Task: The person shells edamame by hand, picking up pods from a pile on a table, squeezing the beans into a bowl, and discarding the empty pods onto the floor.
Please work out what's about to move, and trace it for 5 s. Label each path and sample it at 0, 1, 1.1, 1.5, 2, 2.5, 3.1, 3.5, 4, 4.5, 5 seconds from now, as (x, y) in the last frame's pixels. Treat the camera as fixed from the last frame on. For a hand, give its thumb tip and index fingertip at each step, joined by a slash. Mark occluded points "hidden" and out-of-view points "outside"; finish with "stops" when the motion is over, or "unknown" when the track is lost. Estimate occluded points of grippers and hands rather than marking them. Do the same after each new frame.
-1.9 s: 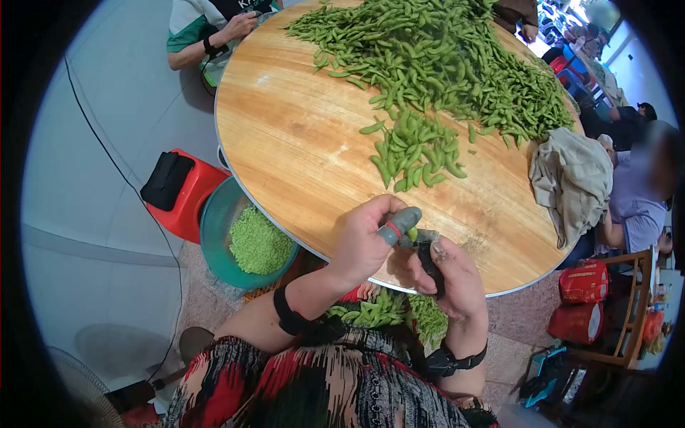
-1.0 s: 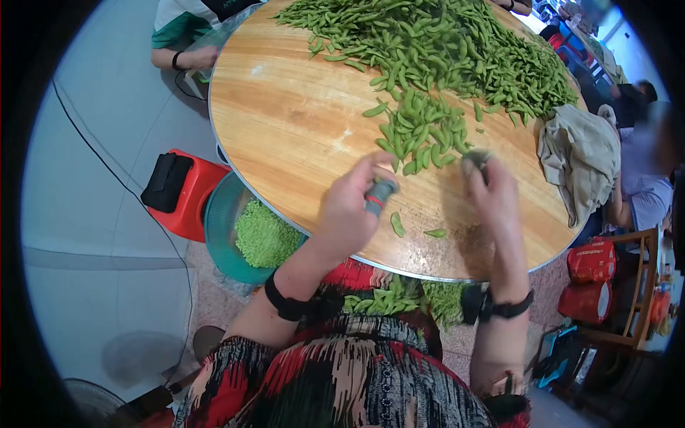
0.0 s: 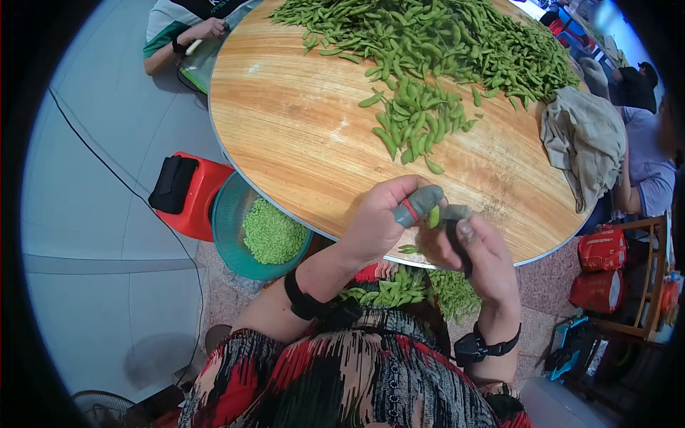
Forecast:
small black shelling blade: (458, 244) hidden hidden hidden (473, 204) (464, 203) (448, 209) (439, 212) (427, 216) (442, 208) (427, 237)
green edamame pod: (433, 216) (447, 225) (446, 223) (446, 213) hidden hidden hidden hidden hidden hidden hidden
green edamame pod: (433, 166) (433, 166) (433, 166) (433, 166) hidden hidden (425, 207) (439, 201) (414, 188) hidden hidden
handful of shelled green beans: hidden (441, 198) (429, 204) hidden hidden hidden hidden hidden hidden hidden (380, 209)
left hand: (431, 188)/(442, 198) (454, 219)/(459, 210) (449, 220)/(447, 201) (444, 200)/(455, 186) (445, 225)/(443, 164) (442, 236)/(448, 225) (414, 193)/(420, 172) (422, 201)/(427, 179) (397, 197)/(405, 186) (404, 203)/(413, 187) (409, 208)/(411, 204)
right hand: (470, 214)/(449, 231) (457, 225)/(448, 229) (459, 223)/(453, 224) (454, 210)/(447, 215) (452, 203)/(454, 189) (450, 203)/(447, 187) (430, 218)/(422, 217) (422, 220)/(417, 219) (410, 217)/(420, 220) (420, 203)/(417, 203) (426, 221)/(412, 234)

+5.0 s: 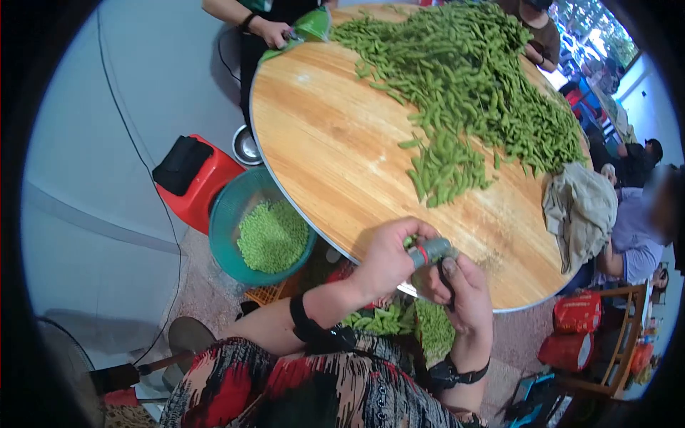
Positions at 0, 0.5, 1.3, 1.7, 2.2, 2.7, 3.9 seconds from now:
small black shelling blade: (445, 274) (463, 254) (484, 230) (473, 272) hidden hidden (477, 292)
handful of shelled green beans: (409, 243) (425, 245) (418, 251) (427, 256) (419, 252) (417, 253) hidden
left hand: (434, 247)/(436, 244) (450, 260)/(447, 247) (437, 255)/(449, 248) (446, 260)/(458, 254) (440, 265)/(446, 259) (439, 260)/(440, 258) (463, 282)/(461, 276)
right hand: (447, 260)/(433, 269) (453, 257)/(443, 255) (473, 233)/(480, 229) (456, 272)/(459, 269) (460, 272)/(451, 276) (449, 270)/(439, 280) (462, 286)/(457, 296)

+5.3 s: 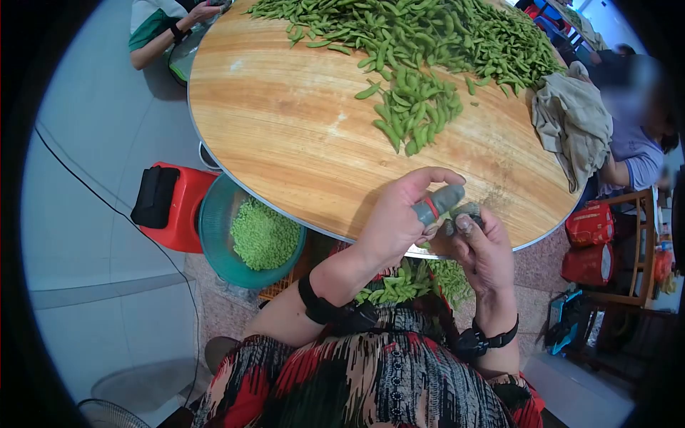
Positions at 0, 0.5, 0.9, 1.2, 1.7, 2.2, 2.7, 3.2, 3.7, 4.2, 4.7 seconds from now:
small black shelling blade: (474, 221) (489, 204) (528, 192) (479, 166) (486, 180) (494, 197) (503, 218) (502, 217) (504, 218) (505, 219) hidden
green edamame pod: hidden hidden hidden hidden hidden hidden (485, 184) (485, 184) (485, 184) (481, 209) (476, 232)
left hand: (451, 195)/(458, 183) (378, 170)/(400, 159) (218, 228)/(217, 205) (334, 215)/(346, 192) (402, 178)/(408, 164) (425, 199)/(453, 159) (473, 198)/(472, 190) (482, 196)/(471, 198) (500, 217)/(492, 205) (491, 247)/(499, 200) (467, 235)/(479, 219)
right hand: (461, 215)/(456, 223) (475, 200)/(474, 198) (513, 186)/(516, 182) (469, 173)/(475, 167) (370, 95)/(372, 90) (478, 157)/(473, 164) (508, 196)/(487, 202) (499, 198)/(493, 213) (494, 216)/(485, 218) (497, 215)/(486, 202) (478, 204)/(475, 204)

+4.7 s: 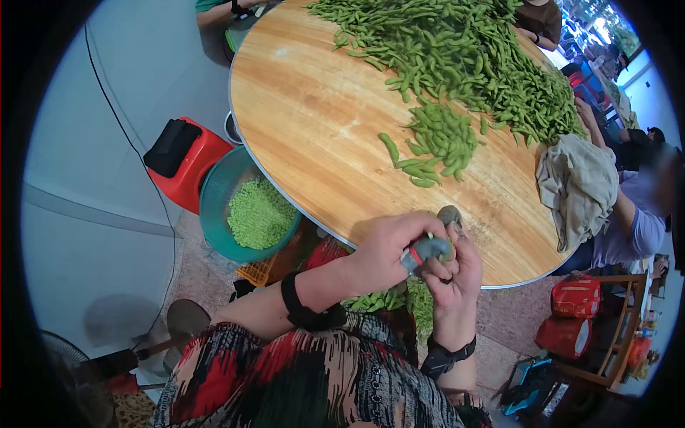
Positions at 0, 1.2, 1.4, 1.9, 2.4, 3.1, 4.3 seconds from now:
small black shelling blade: hidden (427, 253) (429, 256) (429, 236) (429, 218) (452, 218) hidden
green edamame pod: (445, 253) (416, 223) hidden hidden hidden hidden hidden
left hand: (434, 251)/(448, 237) (416, 213)/(420, 207) (420, 219)/(423, 214) (423, 230)/(424, 215) (392, 218)/(396, 205) (403, 243)/(418, 238) (422, 233)/(420, 222)
right hand: (454, 227)/(450, 226) (433, 231)/(420, 244) (432, 233)/(420, 243) (432, 226)/(422, 231) (411, 214)/(417, 214) (437, 210)/(449, 185) (438, 228)/(428, 232)

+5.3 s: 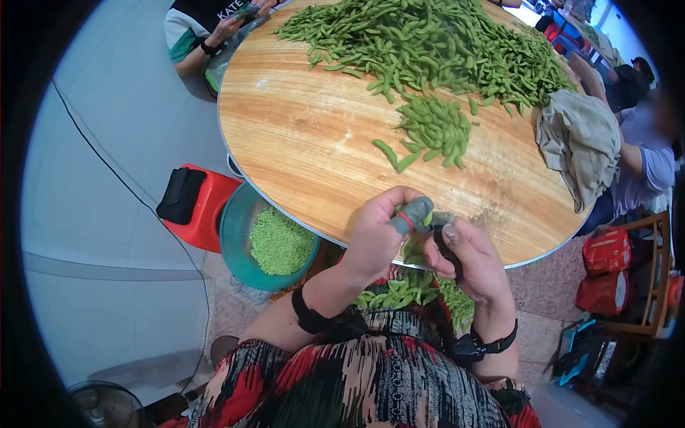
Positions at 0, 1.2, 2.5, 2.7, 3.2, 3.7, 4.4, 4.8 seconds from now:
small black shelling blade: (447, 251) (422, 255) (453, 190) (457, 182) (467, 247) (463, 249) hidden hidden
green edamame pod: (427, 218) (406, 231) hidden hidden hidden hidden hidden hidden
green edamame pod: (407, 162) (407, 162) (414, 169) (434, 179) (441, 220) (447, 234) (433, 208) hidden
handful of shelled green beans: hidden hidden (392, 210) (392, 212) (414, 205) hidden hidden (394, 203)
left hand: (425, 208)/(432, 207) (400, 215)/(408, 220) (417, 214)/(424, 201) (423, 211)/(428, 197) (443, 210)/(441, 207) (445, 224)/(447, 221) (422, 210)/(439, 200) (420, 207)/(429, 190)
right hand: (445, 227)/(435, 245) (421, 233)/(410, 235) (437, 178)/(442, 168) (447, 180)/(451, 169) (465, 221)/(453, 242) (459, 228)/(450, 237) (463, 199)/(454, 197) (470, 199)/(459, 202)

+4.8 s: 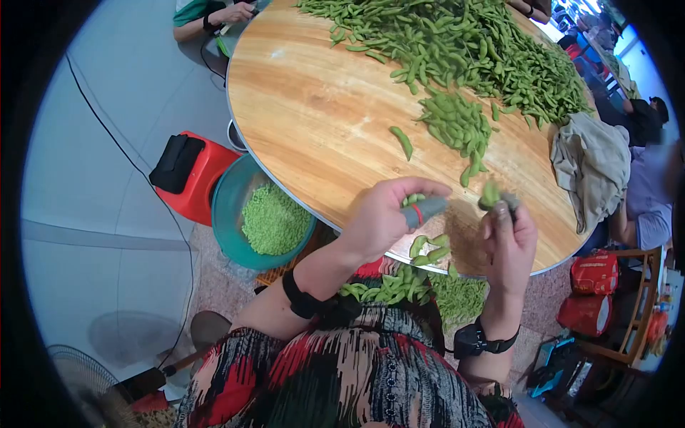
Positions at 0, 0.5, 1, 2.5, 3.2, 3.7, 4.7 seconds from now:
small black shelling blade: hidden (468, 262) (469, 264) (454, 253) (453, 263) (443, 252) (422, 230)
green edamame pod: (489, 195) (456, 226) (461, 236) hidden hidden hidden hidden
green edamame pod: hidden hidden (423, 195) (440, 229) (439, 240) hidden hidden
handful of shelled green beans: (412, 199) (422, 210) hidden hidden hidden (401, 196) hidden
left hand: (439, 208)/(450, 192) (451, 213)/(452, 209) (454, 224)/(462, 226) (431, 213)/(442, 205) (444, 217)/(445, 224) (430, 206)/(430, 191) (310, 180)/(313, 166)
right hand: (489, 207)/(478, 208) (472, 233)/(459, 255) (468, 240)/(458, 242) (451, 228)/(438, 237) (451, 238)/(437, 242) (442, 204)/(432, 209) (407, 237)/(400, 232)

